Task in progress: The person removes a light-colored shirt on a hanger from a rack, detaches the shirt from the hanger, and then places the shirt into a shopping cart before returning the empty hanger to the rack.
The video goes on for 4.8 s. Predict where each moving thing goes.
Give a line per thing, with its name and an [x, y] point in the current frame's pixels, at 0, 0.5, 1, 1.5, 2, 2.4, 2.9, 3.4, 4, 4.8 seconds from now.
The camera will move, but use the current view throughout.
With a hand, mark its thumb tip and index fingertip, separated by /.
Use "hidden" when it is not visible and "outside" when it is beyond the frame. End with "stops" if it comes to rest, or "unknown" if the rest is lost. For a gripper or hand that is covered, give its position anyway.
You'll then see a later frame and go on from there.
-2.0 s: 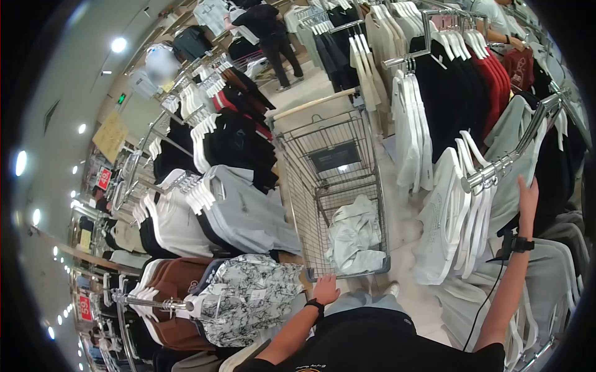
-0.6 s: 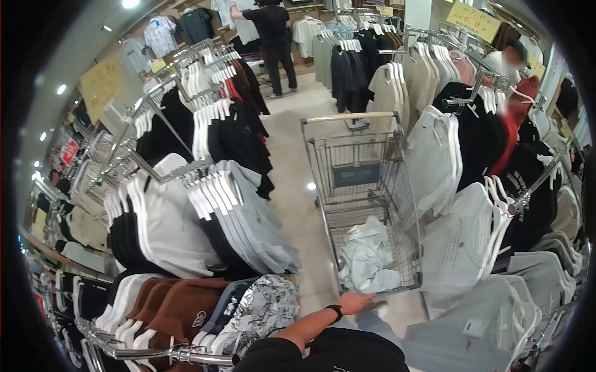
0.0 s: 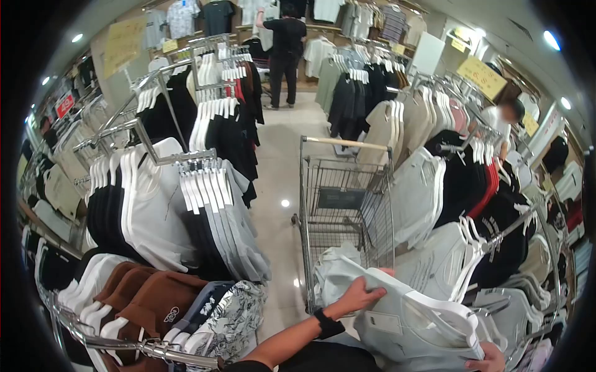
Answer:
pale gray-green T-shirt: [410, 330] [394, 294] [390, 286] [369, 289] [371, 300] [375, 306] [389, 308] [396, 311] [404, 299] [389, 302]
white plastic hanger: [447, 310] [412, 256] [401, 246] [365, 260] [370, 278] [385, 278] [404, 282] [404, 282] [414, 275] [423, 268]
left hand: [387, 289]/[391, 277] [326, 266]/[348, 272] [354, 266]/[350, 274] [359, 269]/[351, 268] [364, 289]/[359, 285] [346, 295]/[342, 287] [357, 302]/[353, 296] [355, 310]/[357, 301] [374, 307]/[380, 295] [372, 305]/[377, 298]
right hand: [473, 364]/[472, 347] [447, 287]/[443, 285] [421, 265]/[421, 261] [391, 270]/[391, 262] [376, 284]/[375, 277] [396, 283]/[395, 274] [422, 283]/[423, 274] [420, 284]/[422, 273] [426, 272]/[425, 264] [428, 273]/[431, 263]

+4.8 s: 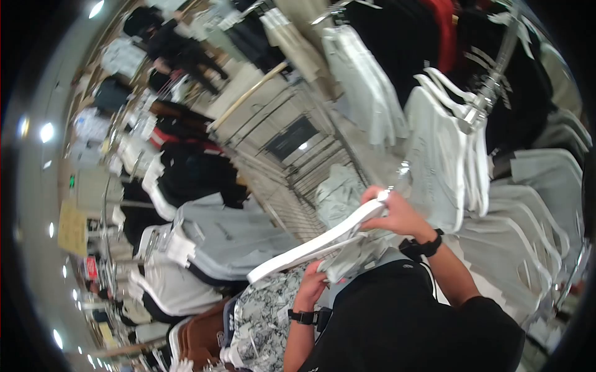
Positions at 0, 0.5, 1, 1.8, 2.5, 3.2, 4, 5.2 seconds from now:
pale gray-green T-shirt: [359, 259] [366, 258] [373, 250] [366, 251] [373, 245] [371, 245] [369, 250] [368, 250]
white plastic hanger: [354, 223] [395, 217] [555, 189] [498, 180] [457, 192] [449, 190] [436, 193] [438, 189]
left hand: [332, 275]/[340, 261] [332, 269]/[342, 262] [343, 260]/[352, 254] [333, 257]/[340, 244] [362, 272]/[374, 269] [362, 273]/[383, 262] [358, 275]/[373, 268] [328, 268]/[329, 269]
right hand: [366, 226]/[366, 207] [397, 236]/[391, 206] [558, 189]/[547, 190] [519, 168]/[509, 173] [474, 176]/[465, 185] [463, 177]/[457, 183] [452, 184]/[440, 174] [460, 200]/[450, 187]

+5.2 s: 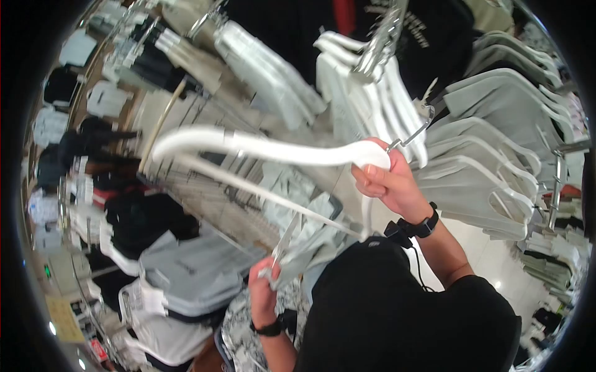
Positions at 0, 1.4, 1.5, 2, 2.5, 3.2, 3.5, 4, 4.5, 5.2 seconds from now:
pale gray-green T-shirt: [307, 244] [299, 257] [296, 261] [279, 269] [238, 256] [286, 252] [291, 259] [288, 278] [275, 318] [277, 308]
white plastic hanger: [335, 163] outside outside [373, 104] stops
left hand: [274, 276]/[274, 277] [228, 284]/[224, 275] [233, 284]/[227, 275] [213, 293]/[212, 297] [170, 297]/[144, 292] [295, 285]/[304, 259] [291, 302]/[303, 276] [281, 319]/[292, 300] [273, 347]/[273, 336] [274, 342]/[279, 329]
right hand: [376, 162]/[362, 151] outside outside [449, 66]/[449, 54] [308, 231]/[299, 220] [311, 256]/[285, 235] [315, 264]/[311, 256] [321, 282]/[321, 274] [306, 312]/[308, 302] [313, 310]/[312, 295]

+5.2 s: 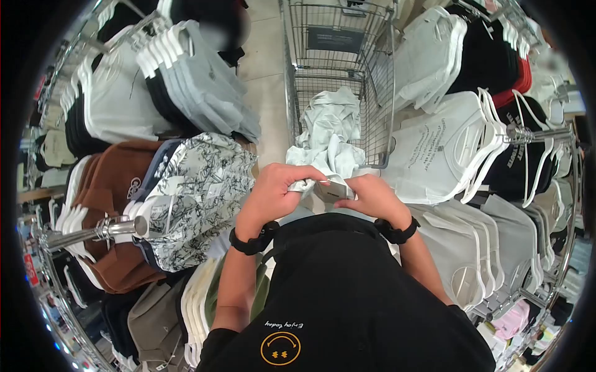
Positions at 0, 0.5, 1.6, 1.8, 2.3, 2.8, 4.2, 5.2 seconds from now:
pale gray-green T-shirt: [326, 166] [390, 161] [345, 134] [345, 128] [375, 26] [346, 137] [356, 143] [354, 142]
left hand: [292, 192]/[323, 182] [370, 184]/[393, 178] [300, 110]/[309, 99] [293, 98]/[299, 89] outside [291, 137]/[296, 137] [318, 151]/[313, 143] [337, 145]/[338, 146]
right hand: [340, 203]/[347, 190] [397, 189]/[402, 183] [409, 133]/[412, 135] [411, 133]/[413, 133] unknown

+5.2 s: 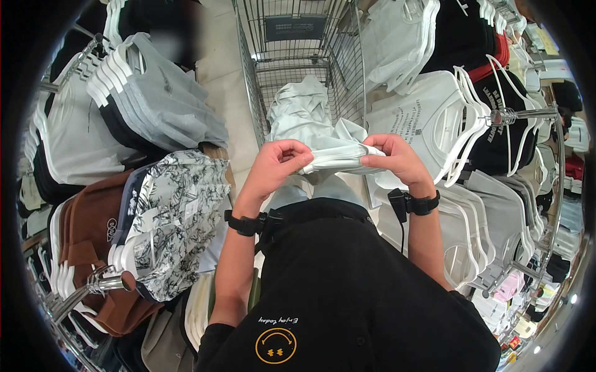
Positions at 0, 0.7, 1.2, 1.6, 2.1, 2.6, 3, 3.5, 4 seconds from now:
pale gray-green T-shirt: [331, 151] [327, 149] [318, 150] [316, 151] [320, 155] [325, 155] [345, 143] [342, 145] [353, 164]
left hand: [311, 157]/[313, 157] [308, 152]/[310, 151] [298, 147]/[302, 147] [286, 141]/[291, 141] [285, 144]/[290, 145] [299, 150]/[302, 149] [306, 156]/[307, 154] [293, 146]/[295, 148] [314, 172]/[311, 166]
right hand: [364, 162]/[361, 156] [366, 147]/[368, 141] [351, 152]/[358, 142] [361, 149]/[356, 149] [360, 149]/[350, 149] [345, 154]/[340, 153] [392, 117]/[383, 116] [399, 120]/[386, 122] [400, 138]/[385, 137]

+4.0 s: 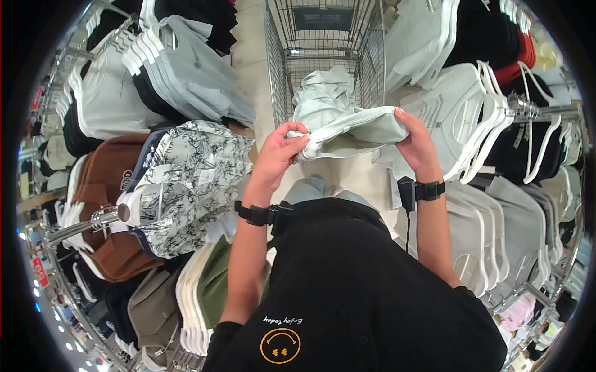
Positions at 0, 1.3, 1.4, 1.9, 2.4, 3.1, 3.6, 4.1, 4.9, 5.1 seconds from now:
pale gray-green T-shirt: [349, 133] [315, 152] [312, 147] [331, 103] [341, 85] [340, 81] outside outside outside outside
left hand: [309, 136]/[307, 131] [272, 176]/[277, 164] [266, 170]/[274, 157] [278, 112]/[293, 96] [296, 78]/[302, 76] [272, 79]/[280, 77] outside unknown
right hand: [401, 110]/[387, 110] [365, 153]/[358, 147] [367, 152]/[357, 147] [389, 87]/[378, 85] [389, 71]/[379, 69] [387, 74]/[387, 68] outside unknown

